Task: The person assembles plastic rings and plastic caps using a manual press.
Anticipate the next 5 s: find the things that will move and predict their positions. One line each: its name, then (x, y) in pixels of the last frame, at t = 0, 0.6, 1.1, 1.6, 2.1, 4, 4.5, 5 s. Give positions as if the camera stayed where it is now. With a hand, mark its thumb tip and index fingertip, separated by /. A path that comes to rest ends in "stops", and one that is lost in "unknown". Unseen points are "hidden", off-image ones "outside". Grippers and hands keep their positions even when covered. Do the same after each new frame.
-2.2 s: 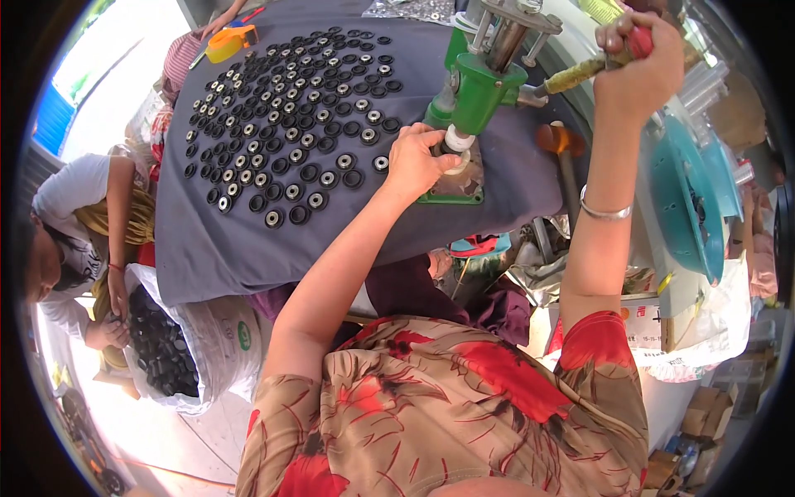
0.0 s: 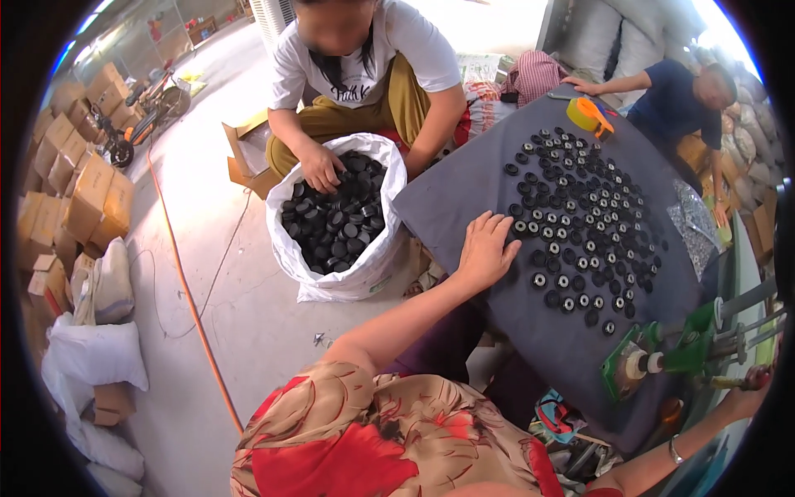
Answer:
press lever with red knob: hidden hidden (727, 391) (724, 382) (725, 377) (722, 377) (726, 381) (694, 417)

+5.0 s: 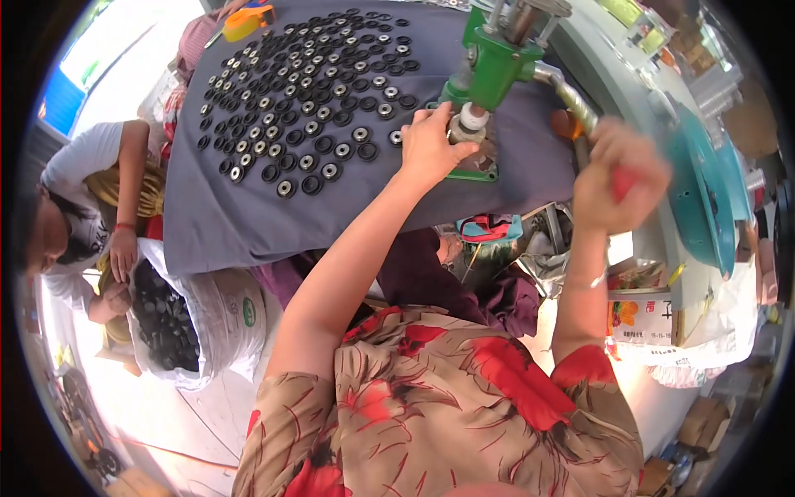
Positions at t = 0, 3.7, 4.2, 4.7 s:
press lever with red knob: (583, 113) hidden hidden (575, 42)
black plastic cap: hidden (146, 300) (151, 328) (344, 159)
left hand: (473, 147)/(451, 106) (148, 317)/(142, 284) (144, 345)/(151, 308) (354, 176)/(342, 152)

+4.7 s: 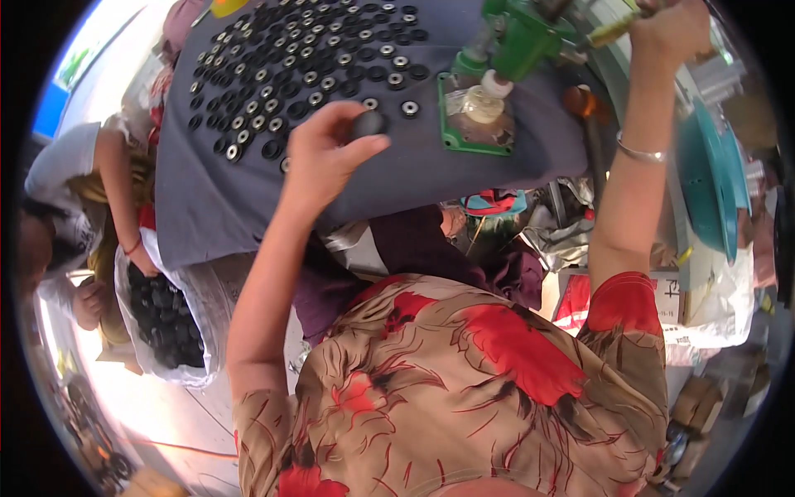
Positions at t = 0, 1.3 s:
press lever with red knob: (614, 30) (603, 115)
black plastic cap: (368, 125) (479, 95)
left hand: (378, 145)/(364, 118) (493, 116)/(482, 83)

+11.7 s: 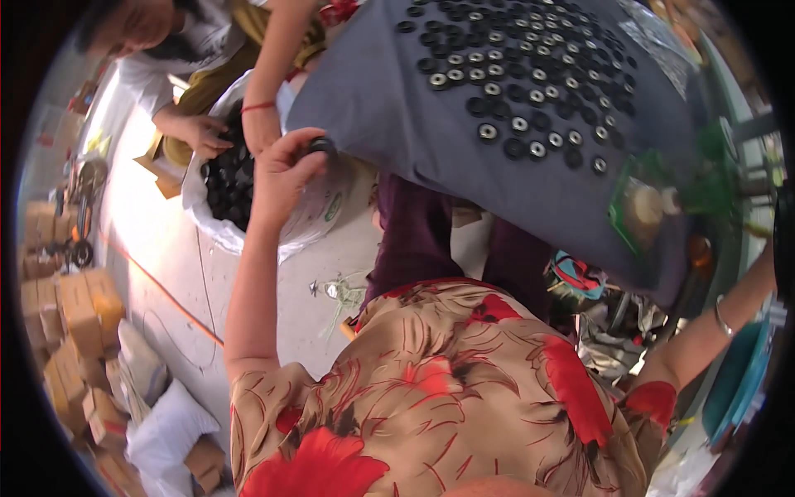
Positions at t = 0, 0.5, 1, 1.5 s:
black plastic cap: (320, 148) (425, 120) (514, 122) (644, 194)
left hand: (324, 155)/(325, 132) (421, 124)/(418, 102) (514, 142)/(517, 114) (642, 212)/(647, 186)

